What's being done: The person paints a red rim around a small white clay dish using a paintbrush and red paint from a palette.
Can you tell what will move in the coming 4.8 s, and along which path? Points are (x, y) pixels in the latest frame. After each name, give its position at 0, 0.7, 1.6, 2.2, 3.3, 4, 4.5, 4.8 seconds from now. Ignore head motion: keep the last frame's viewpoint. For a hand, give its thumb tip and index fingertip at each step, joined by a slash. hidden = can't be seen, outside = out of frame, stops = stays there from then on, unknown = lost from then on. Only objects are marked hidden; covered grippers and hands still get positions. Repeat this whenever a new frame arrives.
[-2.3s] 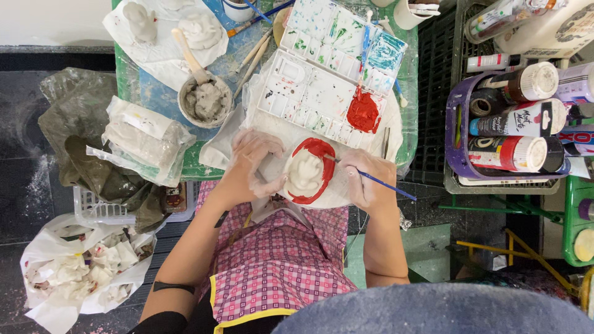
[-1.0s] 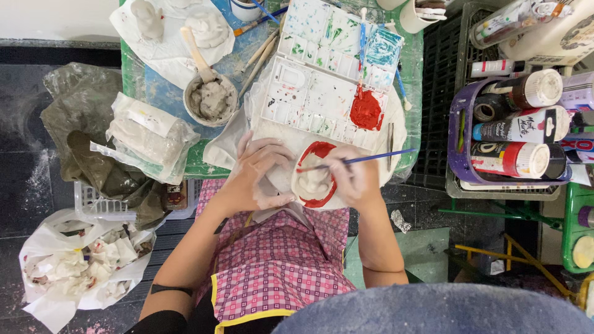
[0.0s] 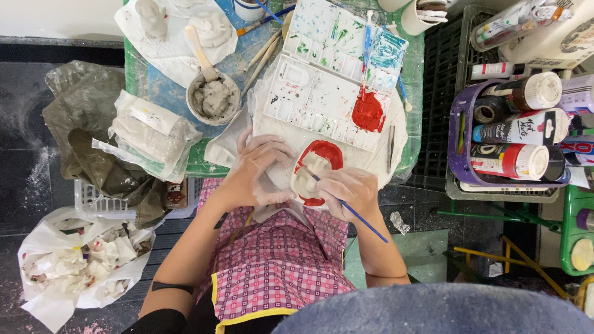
blue-handled paintbrush: (343, 203) (343, 196) (360, 199) (368, 190) (411, 156) (425, 148) (391, 155) (352, 145)
white folding paint palette: (336, 74) (336, 74) (336, 74) (336, 74) (336, 74) (362, 82) (367, 93) (367, 89)
red-rimmed white clay dish: (317, 173) (317, 173) (317, 173) (317, 173) (317, 173) (305, 158) (295, 150) (293, 151)
left hand: (291, 197)/(284, 167) (292, 199)/(284, 167) (294, 196)/(285, 165) (296, 197)/(286, 166) (295, 196)/(289, 165) (262, 156)/(263, 140) (254, 145)/(260, 122) (255, 147)/(258, 124)
right hand: (317, 187)/(320, 184) (318, 185)/(319, 181) (329, 176)/(326, 176) (338, 171)/(333, 170) (395, 140)/(388, 138) (416, 137)/(405, 135) (364, 145)/(366, 143) (313, 140)/(319, 138)

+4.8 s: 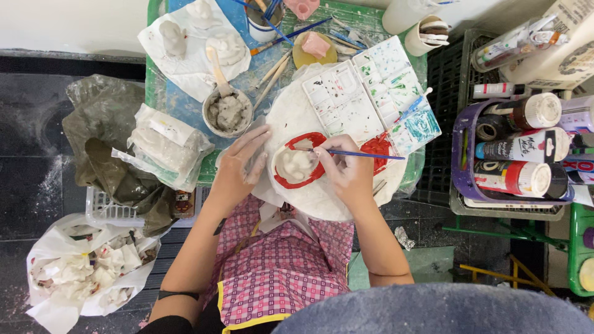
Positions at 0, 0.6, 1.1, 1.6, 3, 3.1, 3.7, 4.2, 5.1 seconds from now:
blue-handled paintbrush: (356, 154) (351, 161) (353, 165) (354, 167) (361, 164) (362, 163) (364, 171) (433, 157) (441, 95)
white folding paint palette: (371, 104) (371, 104) (371, 104) (371, 104) (371, 104) (371, 104) (371, 104) (365, 105) (369, 67)
left hand: (265, 155)/(268, 134) (264, 154)/(268, 133) (264, 155)/(267, 134) (264, 155)/(267, 134) (265, 155)/(268, 135) (265, 156)/(267, 135) (264, 155)/(268, 133) (293, 187)/(286, 130) (306, 151)/(291, 96)
right hand: (320, 150)/(325, 147) (321, 153)/(323, 147) (324, 154)/(325, 147) (331, 156)/(331, 151) (337, 154)/(336, 149) (339, 153)/(338, 149) (342, 159)/(339, 152) (434, 130)/(444, 136) (442, 69)/(449, 78)

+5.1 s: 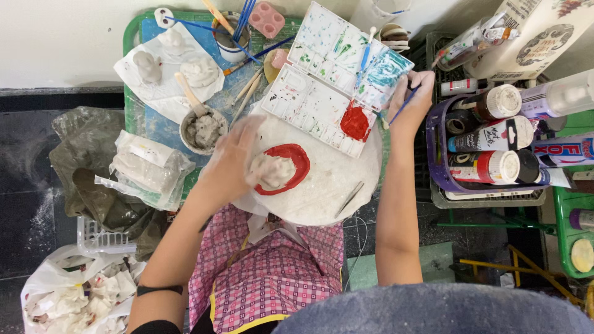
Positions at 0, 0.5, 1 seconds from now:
blue-handled paintbrush: (407, 101) (410, 77) (407, 81)
white folding paint palette: (337, 81) (339, 65) (331, 75)
left hand: (280, 168)/(260, 116) (289, 105)/(277, 62) (263, 109)/(261, 80)
right hand: (404, 77)/(412, 85) (406, 54)/(410, 64) (397, 64)/(400, 73)

